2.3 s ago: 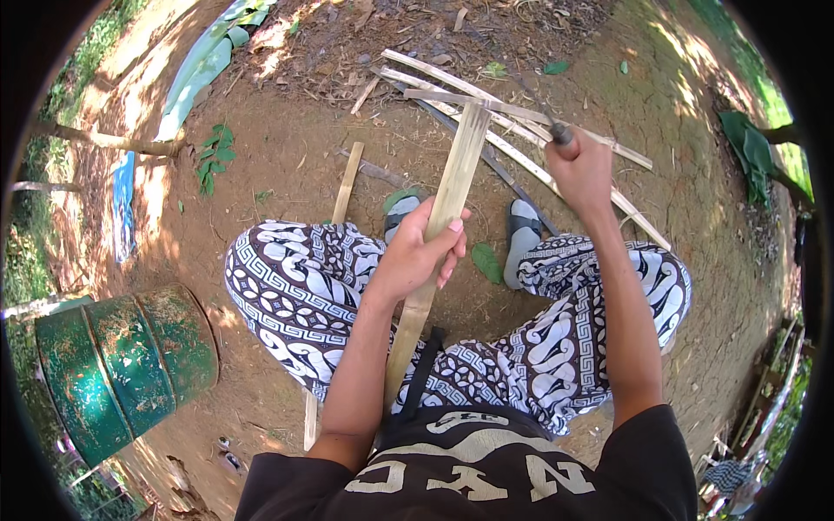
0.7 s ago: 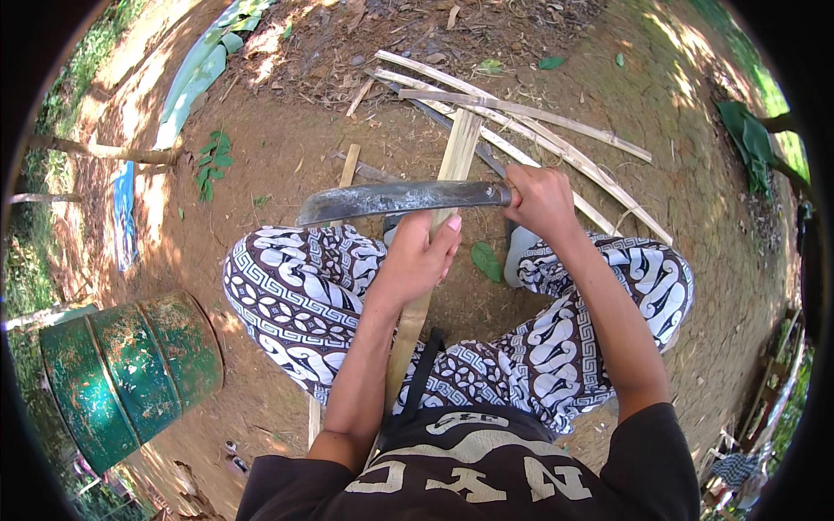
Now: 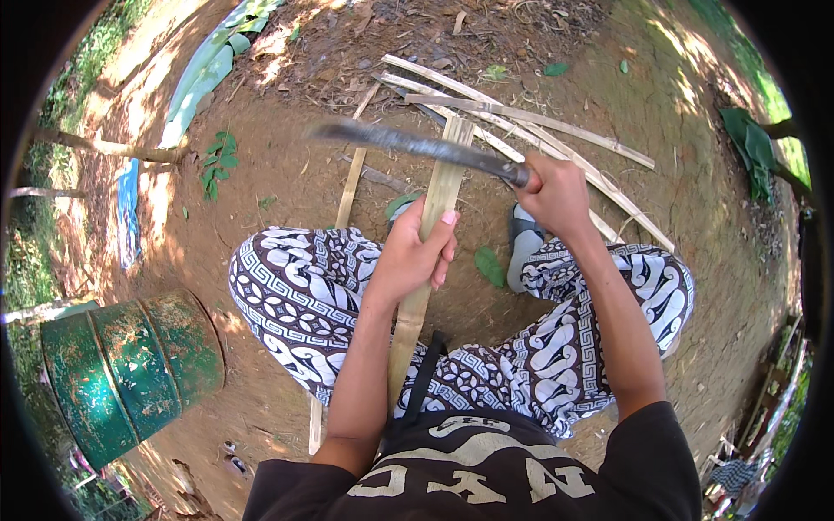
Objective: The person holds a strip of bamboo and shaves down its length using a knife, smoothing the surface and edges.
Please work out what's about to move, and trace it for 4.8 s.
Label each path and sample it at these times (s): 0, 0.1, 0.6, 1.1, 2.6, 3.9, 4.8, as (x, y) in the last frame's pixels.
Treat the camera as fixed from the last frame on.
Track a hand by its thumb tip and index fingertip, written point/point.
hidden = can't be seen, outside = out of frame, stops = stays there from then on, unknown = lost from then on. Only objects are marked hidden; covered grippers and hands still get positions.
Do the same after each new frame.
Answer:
machete knife with reddish handle: (433, 148) (419, 191) (405, 221) (424, 163) (433, 163) (434, 159) (445, 146)
right hand: (530, 176)/(535, 176) (516, 203)/(522, 199) (494, 219)/(502, 211) (512, 189)/(518, 186) (525, 176)/(529, 173) (524, 170)/(532, 168) (533, 158)/(536, 160)

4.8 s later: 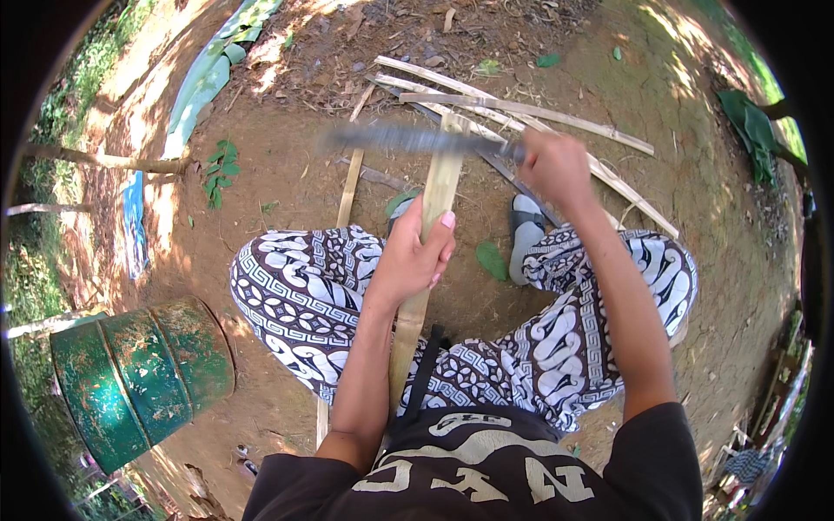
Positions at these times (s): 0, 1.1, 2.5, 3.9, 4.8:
machete knife with reddish handle: (437, 142) (435, 145) (428, 140) (396, 190) (386, 199)
right hand: (524, 148)/(528, 150) (525, 155)/(533, 153) (519, 173)/(531, 173) (504, 166)/(509, 168) (492, 201)/(499, 195)

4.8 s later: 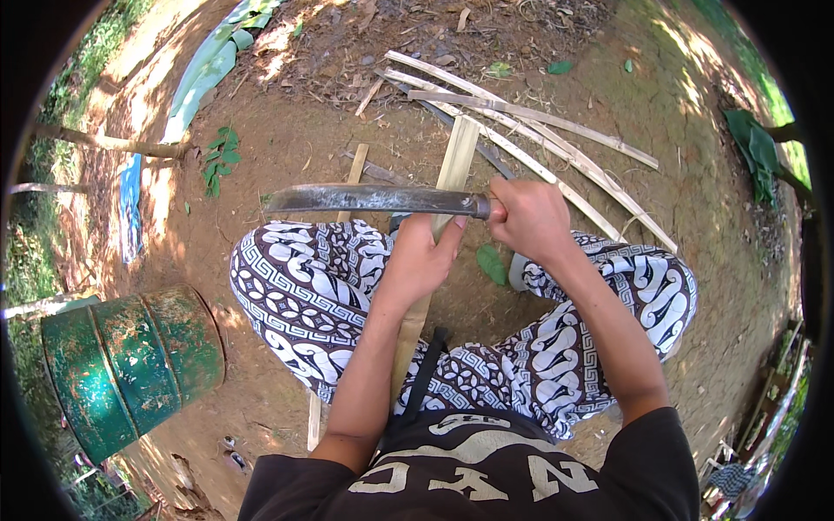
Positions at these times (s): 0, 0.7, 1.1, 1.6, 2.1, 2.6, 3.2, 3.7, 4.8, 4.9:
wide bamboo strip: (418, 307) (416, 310) (416, 314) (400, 306) (417, 310) (417, 302) (412, 304) (416, 312) (364, 314) (363, 314)
machete knife with reddish handle: (394, 199) (411, 183) (401, 183) (552, 79) (405, 195) (442, 144) (515, 77) (445, 133) (325, 166) (326, 168)
left hand: (466, 216)/(460, 214) (460, 217)/(454, 209) (457, 218)/(451, 209) (431, 211)/(423, 218) (460, 221)/(455, 216) (458, 213)/(452, 209) (454, 216)/(450, 213) (464, 227)/(458, 212) (317, 201)/(347, 203) (312, 204)/(342, 205)
right hand: (500, 207)/(508, 202) (506, 196)/(511, 190) (499, 194)/(508, 191) (590, 128)/(595, 138) (506, 194)/(510, 188) (532, 166)/(541, 163) (564, 139)/(569, 146) (535, 149)/(538, 144) (405, 187)/(431, 186) (404, 188)/(430, 186)

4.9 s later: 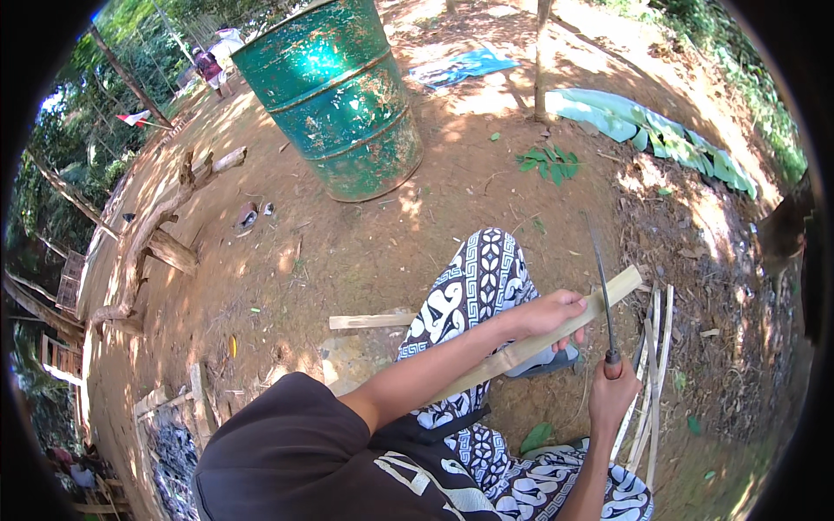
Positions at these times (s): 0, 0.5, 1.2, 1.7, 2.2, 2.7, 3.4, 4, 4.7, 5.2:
wide bamboo strip: (508, 358) (512, 364) (545, 401) (526, 414) (528, 411) (590, 328) (556, 410) (546, 409) (568, 417) (548, 416)
machete knife with reddish handle: (606, 300) (603, 302) (675, 387) (665, 419) (669, 417) (690, 465) (645, 421) (634, 424) (629, 426) (527, 390)
left hand: (587, 302)/(586, 321) (590, 312)/(589, 325) (610, 388)/(608, 405) (600, 393)/(593, 394) (490, 408)/(531, 391) (606, 306)/(615, 317) (570, 422)/(584, 435) (547, 401)/(532, 410) (526, 420)/(526, 429) (504, 421)/(500, 427)
right hand: (605, 361)/(610, 378) (601, 366)/(608, 386) (621, 419)/(611, 432) (628, 417)/(618, 433) (638, 422)/(627, 437) (668, 459)/(654, 458) (614, 416)/(602, 429) (597, 411)/(592, 422) (588, 435)/(583, 448) (528, 455)/(531, 459)

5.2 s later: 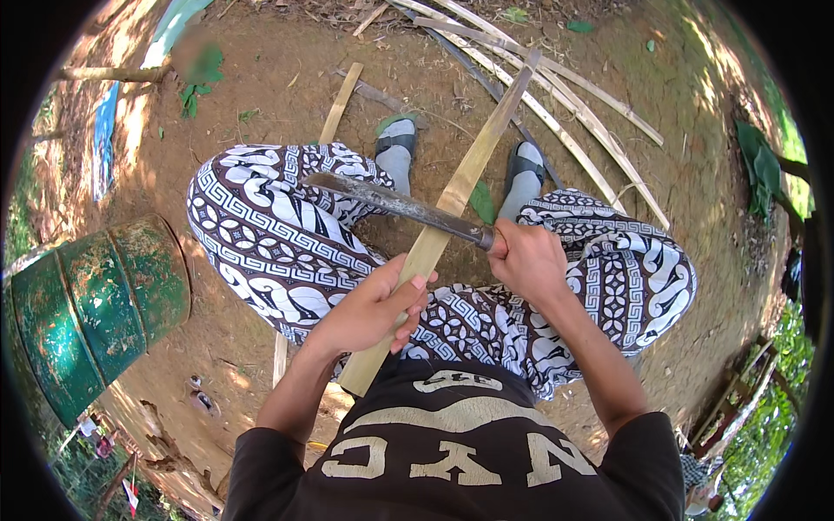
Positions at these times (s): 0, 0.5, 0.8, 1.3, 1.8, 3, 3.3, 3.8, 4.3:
wide bamboo strip: (451, 206) (470, 203) (510, 181) (533, 139) (509, 131) (528, 124) (519, 119) (522, 126) (515, 130)
machete knife with reddish handle: (410, 208) (414, 193) (500, 109) (476, 141) (440, 179) (479, 133) (473, 130) (462, 146) (445, 158)
left hand: (424, 276)/(435, 277) (430, 289)/(439, 291) (457, 275)/(468, 274) (482, 238)/(494, 236) (468, 232)/(485, 227) (475, 235)/(489, 229) (466, 237)/(479, 228) (473, 247)/(482, 240) (470, 238)/(459, 240)
right hand: (500, 240)/(509, 239) (498, 229)/(509, 227) (546, 189)/(557, 192) (567, 191)/(574, 191) (559, 181)/(572, 185) (569, 181)/(576, 182) (561, 185)/(568, 188) (565, 173)/(573, 177) (553, 173)/(561, 174)

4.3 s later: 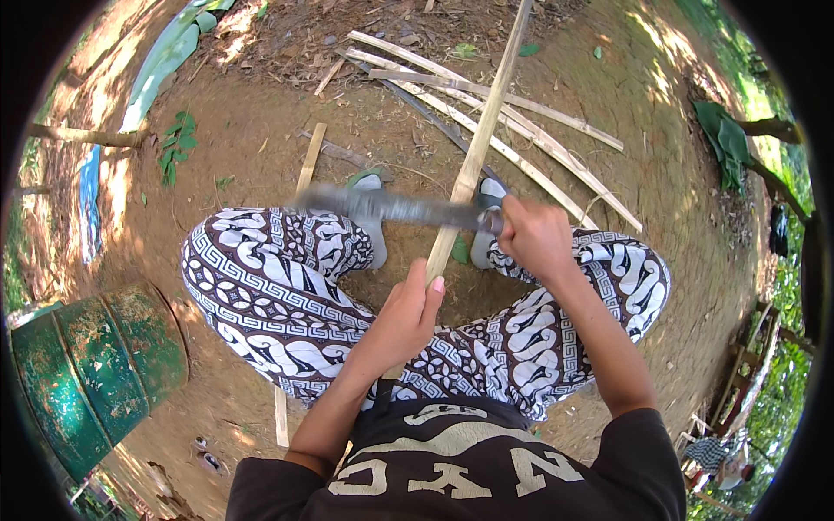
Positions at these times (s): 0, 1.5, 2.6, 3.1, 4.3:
wide bamboo strip: (469, 175) (492, 176) (478, 176) (491, 181) (451, 226)
machete knife with reddish handle: (410, 210) (465, 127) (443, 190) (499, 129) (466, 184)
left hand: (441, 282)/(432, 285) (433, 317)/(421, 315) (411, 335)/(403, 314) (413, 341)/(404, 323) (353, 410)/(343, 407)
right hand: (512, 207)/(520, 207) (545, 176)/(550, 177) (539, 192)/(545, 194) (557, 179)/(560, 181) (546, 171)/(547, 169)

